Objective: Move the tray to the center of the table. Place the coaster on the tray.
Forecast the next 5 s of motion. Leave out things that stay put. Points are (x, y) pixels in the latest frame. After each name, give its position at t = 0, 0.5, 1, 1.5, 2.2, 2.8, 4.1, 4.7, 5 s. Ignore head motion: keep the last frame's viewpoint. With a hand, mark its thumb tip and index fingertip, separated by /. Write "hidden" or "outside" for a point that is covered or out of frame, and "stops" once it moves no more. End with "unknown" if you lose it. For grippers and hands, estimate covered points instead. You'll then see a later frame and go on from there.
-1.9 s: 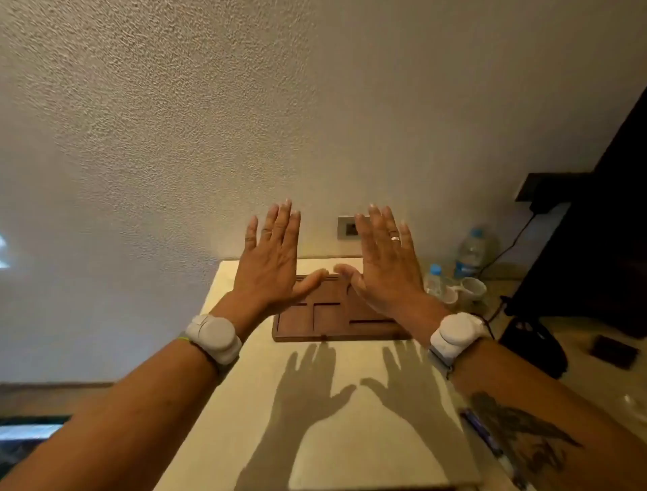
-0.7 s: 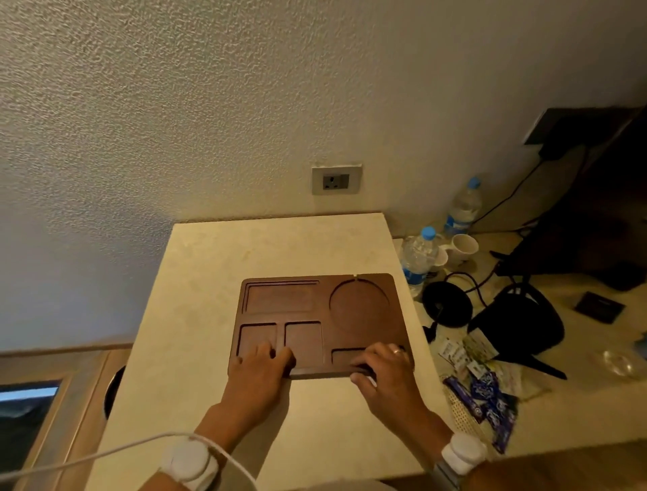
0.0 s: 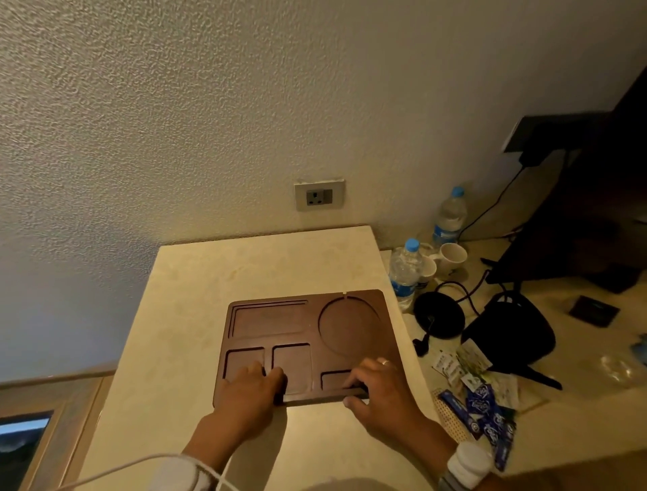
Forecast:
perforated metal coaster: (452, 417) (452, 417) (452, 417) (452, 417) (459, 424) (458, 416) (451, 410) (453, 413) (488, 386)
left hand: (274, 400)/(283, 382) (278, 403)/(286, 381) (280, 402)/(287, 380) (366, 408)/(373, 389) (425, 471)/(438, 459) (441, 483)/(453, 486) (461, 447)/(480, 449) (455, 434)/(477, 434) (456, 415)/(475, 402)
right hand: (341, 398)/(344, 389) (344, 400)/(347, 388) (363, 393)/(362, 385) (466, 463)/(468, 446) (466, 469)/(469, 437) (465, 459)/(463, 430) (451, 450)/(465, 422) (445, 455)/(474, 405) (473, 424)/(508, 390)

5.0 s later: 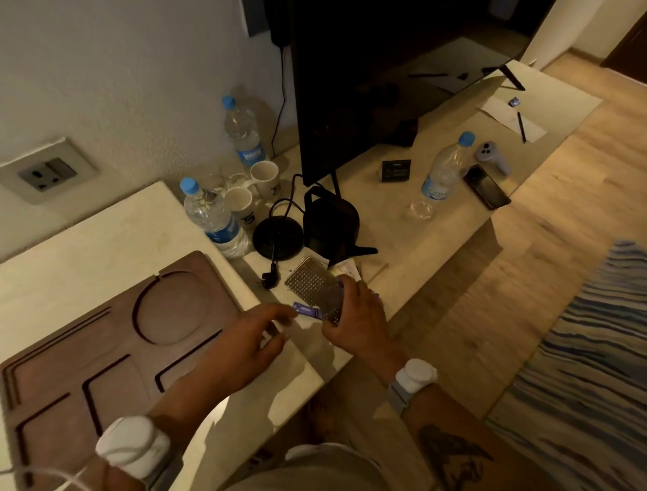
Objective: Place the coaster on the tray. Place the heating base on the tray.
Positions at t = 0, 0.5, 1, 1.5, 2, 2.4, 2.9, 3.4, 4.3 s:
perforated metal coaster: (315, 288) (132, 340) (58, 357) (65, 357) stops
left hand: (286, 335)/(297, 313) (80, 369)/(65, 354) (15, 401)/(9, 384) (21, 398)/outside (23, 398)/outside (21, 396)/outside (26, 395)/outside (102, 376)/(75, 345) (236, 309)/(238, 279)
right hand: (320, 324)/(339, 278) (168, 363)/(142, 297) (86, 365)/(63, 317) (94, 357)/(70, 325) (75, 381)/(75, 318) (92, 353)/(78, 316) (93, 352)/(70, 319) (143, 371)/(141, 319) (258, 267)/(266, 242)

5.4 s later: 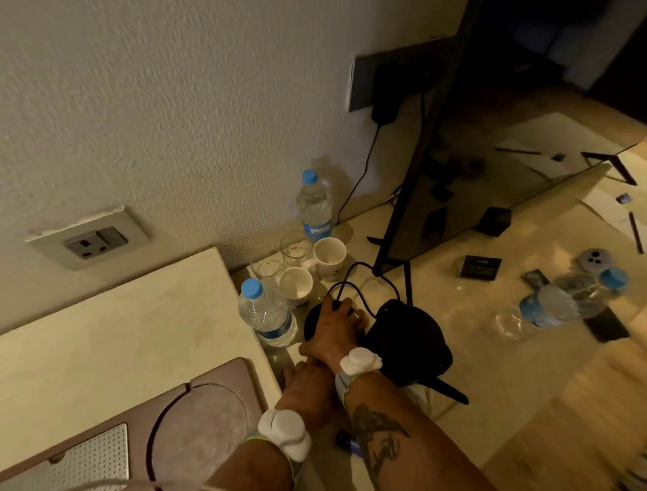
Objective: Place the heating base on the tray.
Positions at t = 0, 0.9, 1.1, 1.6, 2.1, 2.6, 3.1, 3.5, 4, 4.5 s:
round black kettle heating base with cord: (329, 322) (185, 459) (171, 468) (159, 474) (183, 449) (190, 446) (191, 446) (186, 446) (182, 458) (182, 454)
left hand: (335, 400)/(323, 367) outside outside outside outside (139, 400)/(150, 384) (189, 374)/(189, 376) (175, 377)/(168, 392) (168, 390)/(161, 405) (162, 388)/(150, 377)
right hand: (300, 351)/(329, 297) outside/(190, 375) outside/(179, 389) outside/(184, 404) outside/(163, 410) outside/(178, 408) outside/(190, 406) outside/(186, 410) outside/(181, 423) outside/(170, 421)

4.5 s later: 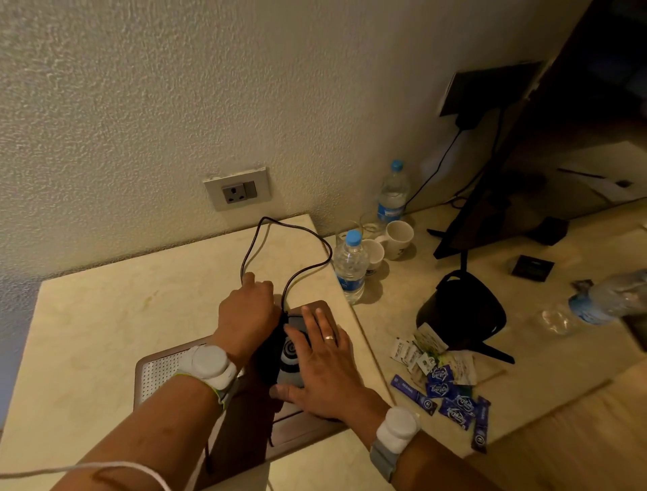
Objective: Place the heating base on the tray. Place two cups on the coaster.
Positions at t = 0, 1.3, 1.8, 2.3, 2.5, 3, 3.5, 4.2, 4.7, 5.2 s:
white mug with dark logo: (371, 256) (373, 267) (403, 266) (219, 336) (147, 352) (171, 358) (175, 353) (177, 346) (163, 345) (163, 345)
white mug with dark logo: (398, 238) (406, 258) (450, 275) (265, 320) (207, 327) (191, 354) (202, 349) (208, 340) (207, 346) (207, 346)
left hand: (276, 304)/(266, 296) (396, 311)/(402, 298) (394, 319)/(368, 258) (220, 389)/(171, 339) (145, 393)/(90, 363) (155, 397)/(115, 360) (159, 411)/(100, 350) (163, 409)/(109, 357) (149, 442)/(58, 442) (387, 423)/(398, 395)
right hand: (272, 383)/(286, 323) (393, 270)/(390, 269) (413, 290)/(413, 282) (238, 358)/(218, 331) (198, 359)/(155, 300) (173, 381)/(142, 329) (187, 386)/(186, 315) (205, 381)/(188, 315) (235, 397)/(247, 321) (388, 409)/(399, 372)

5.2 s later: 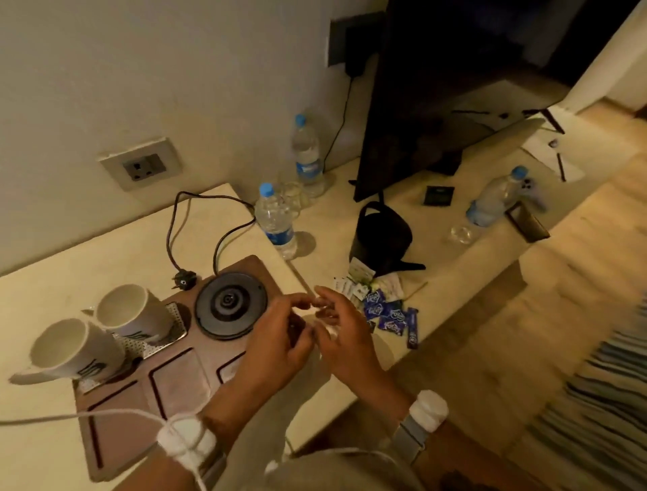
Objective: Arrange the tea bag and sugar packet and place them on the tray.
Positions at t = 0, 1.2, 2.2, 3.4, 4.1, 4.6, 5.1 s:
bunch of tea bag packets: (376, 279) (376, 279) (369, 282) (345, 270) (365, 280) (353, 278) (348, 275)
left hand: (312, 329)/(314, 302) (359, 326)/(352, 301) (356, 285)/(359, 284) (330, 274)/(340, 279) (347, 281)/(359, 280) (349, 279)/(353, 281) (344, 275)/(347, 280)
right hand: (313, 320)/(318, 287) (400, 305)/(417, 294) (409, 279)/(402, 273) (379, 267)/(382, 264) (382, 263)/(380, 259) (389, 255)/(387, 253) (386, 288)/(402, 281)

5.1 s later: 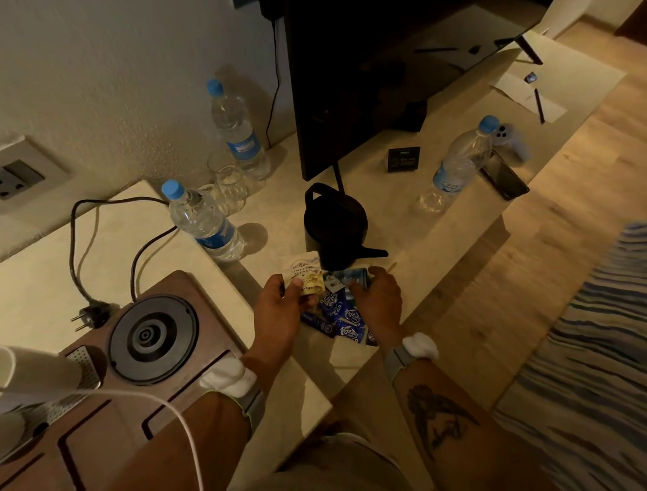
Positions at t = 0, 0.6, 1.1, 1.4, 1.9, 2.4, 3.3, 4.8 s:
bunch of tea bag packets: (305, 274) (305, 275) (306, 275) (304, 277) (338, 293) (318, 284) (258, 325) outside
left hand: (296, 279)/(301, 284) (296, 279)/(302, 277) (295, 278)/(301, 276) (294, 277)/(298, 272) (324, 288)/(328, 291) (309, 282)/(312, 274) (250, 344)/(244, 316) outside
right hand: (352, 282)/(370, 270) (345, 289)/(364, 270) (345, 286)/(356, 271) (347, 293)/(351, 277) (347, 309)/(346, 287) (349, 279)/(339, 254) (253, 333)/(252, 303) outside

